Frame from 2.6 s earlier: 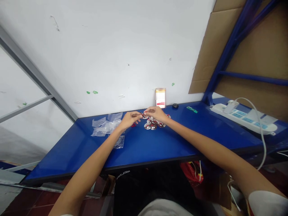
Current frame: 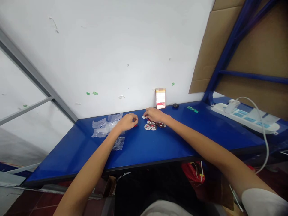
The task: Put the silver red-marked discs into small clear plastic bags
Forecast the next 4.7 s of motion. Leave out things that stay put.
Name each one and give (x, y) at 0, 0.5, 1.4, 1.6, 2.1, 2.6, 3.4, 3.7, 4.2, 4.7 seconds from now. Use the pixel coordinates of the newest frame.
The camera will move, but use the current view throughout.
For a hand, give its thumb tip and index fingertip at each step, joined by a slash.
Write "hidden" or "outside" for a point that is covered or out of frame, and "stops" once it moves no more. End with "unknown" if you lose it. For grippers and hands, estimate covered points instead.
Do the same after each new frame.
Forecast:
silver red-marked disc: (144, 116) (141, 114) (147, 111) (150, 111) (151, 111) (149, 112) (149, 112) (149, 112) hidden hidden
silver red-marked disc: hidden hidden hidden hidden hidden hidden (154, 113) (152, 111) (141, 112) (140, 112)
left hand: (136, 122)/(137, 123) (140, 117)/(141, 117) (137, 117)/(136, 117) (133, 123)/(133, 123) (134, 122)/(134, 122) (133, 120)/(134, 122) (135, 121)/(136, 122) (138, 120)/(139, 121) (142, 114)/(142, 115) (139, 115)/(138, 116)
right hand: (147, 116)/(144, 117) (145, 113)/(143, 114) (146, 109)/(144, 110) (150, 109)/(150, 108) (154, 108)/(152, 107) (153, 109)/(151, 109) (153, 114)/(151, 115) (150, 111)/(149, 111) (142, 113)/(143, 111) (143, 111)/(141, 110)

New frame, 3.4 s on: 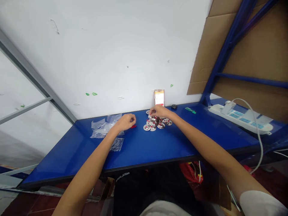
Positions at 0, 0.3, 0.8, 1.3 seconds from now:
silver red-marked disc: (153, 114) (150, 111) (139, 112) (139, 113)
left hand: (134, 122)/(135, 123) (137, 121)/(138, 122) (141, 115)/(141, 116) (138, 116)/(137, 117)
right hand: (151, 115)/(149, 116) (149, 112)/(147, 112) (141, 114)/(142, 112) (141, 112)/(140, 111)

